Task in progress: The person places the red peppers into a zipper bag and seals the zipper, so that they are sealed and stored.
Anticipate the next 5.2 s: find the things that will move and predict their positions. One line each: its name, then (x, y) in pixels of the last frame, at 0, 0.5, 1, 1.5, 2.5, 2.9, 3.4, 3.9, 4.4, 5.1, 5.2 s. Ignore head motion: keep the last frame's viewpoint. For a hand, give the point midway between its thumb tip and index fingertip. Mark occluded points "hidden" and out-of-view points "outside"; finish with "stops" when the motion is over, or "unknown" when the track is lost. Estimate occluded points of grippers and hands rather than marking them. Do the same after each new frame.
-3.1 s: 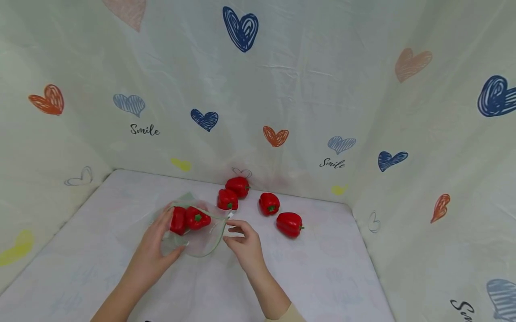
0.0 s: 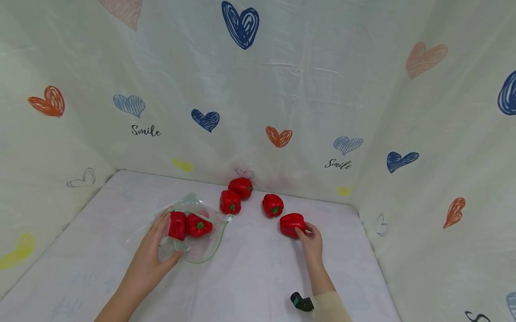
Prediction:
clear zipper bag: (190, 232) (190, 231) (189, 232) (189, 232) (188, 234) (188, 234) (190, 234) (190, 235) (183, 240) stops
red bell pepper: (293, 225) (292, 225) (292, 224) (288, 221) (286, 228) (278, 227) (268, 221) (249, 225) (214, 237) (189, 238) (190, 237)
right hand: (299, 227) (297, 224) (297, 225) (294, 225) (290, 229) (283, 228) (274, 222) (255, 226) (222, 238) (194, 237) (194, 237)

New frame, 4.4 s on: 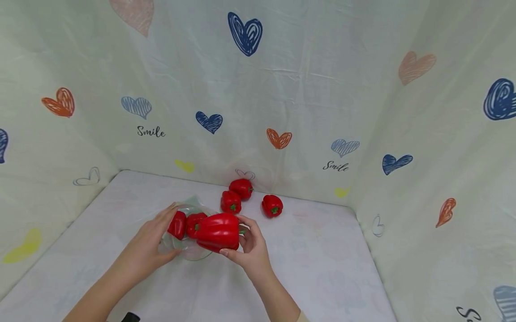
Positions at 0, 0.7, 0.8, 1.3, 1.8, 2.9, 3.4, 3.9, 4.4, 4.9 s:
clear zipper bag: (187, 235) (185, 238) (186, 237) (188, 232) (190, 227) (199, 228) stops
red bell pepper: (218, 232) (194, 232) (194, 231) stops
right hand: (224, 233) (198, 233) (198, 232) (194, 232) (194, 232) (230, 216) (261, 209) (269, 210) stops

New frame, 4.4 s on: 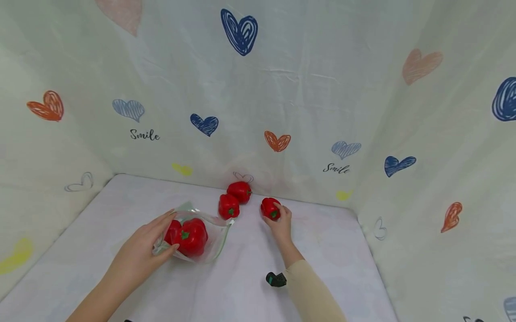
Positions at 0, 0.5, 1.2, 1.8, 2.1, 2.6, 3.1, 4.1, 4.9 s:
clear zipper bag: (195, 234) (195, 234) (194, 234) (194, 235) (194, 235) (193, 236) (193, 236) (186, 241) (182, 245)
red bell pepper: (270, 208) (270, 209) (268, 211) (262, 212) (259, 213) (253, 217) (249, 220) (206, 240) (188, 239)
right hand: (267, 212) (266, 211) (266, 213) (260, 215) (258, 216) (254, 220) (252, 224) (210, 243) (190, 242)

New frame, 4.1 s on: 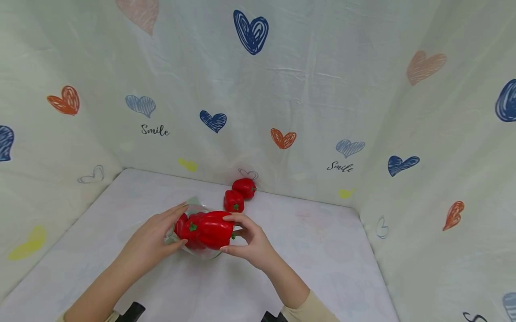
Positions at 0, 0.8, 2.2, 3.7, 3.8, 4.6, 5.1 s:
red bell pepper: (215, 230) (197, 229) (191, 227) (199, 229) stops
right hand: (218, 234) (199, 233) (187, 227) (212, 219) (215, 217) (234, 208) (240, 208)

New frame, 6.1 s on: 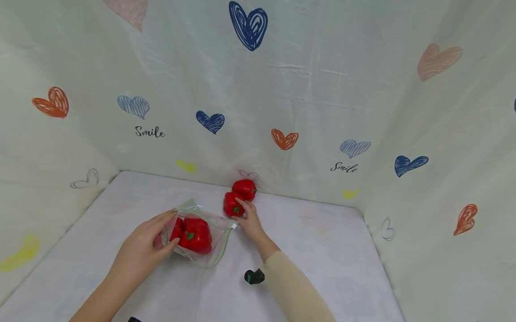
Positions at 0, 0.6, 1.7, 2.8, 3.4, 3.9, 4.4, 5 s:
red bell pepper: (233, 205) (234, 204) (232, 207) (240, 219) (248, 224) (253, 226) (251, 227) (213, 250)
right hand: (230, 209) (231, 207) (229, 208) (240, 217) (250, 224) (256, 224) (255, 226) (220, 242)

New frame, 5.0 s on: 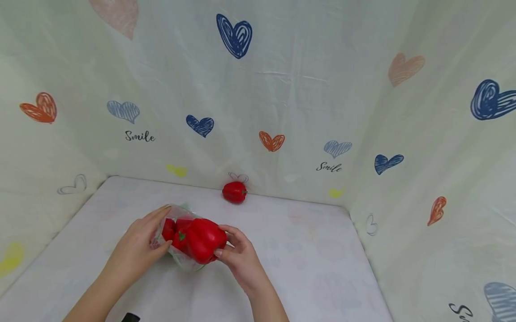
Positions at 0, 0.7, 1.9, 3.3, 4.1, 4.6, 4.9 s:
red bell pepper: (205, 241) (190, 245) (183, 231) (176, 226) stops
right hand: (211, 240) (194, 243) (184, 227) (170, 223) (177, 228) (195, 228) (209, 218)

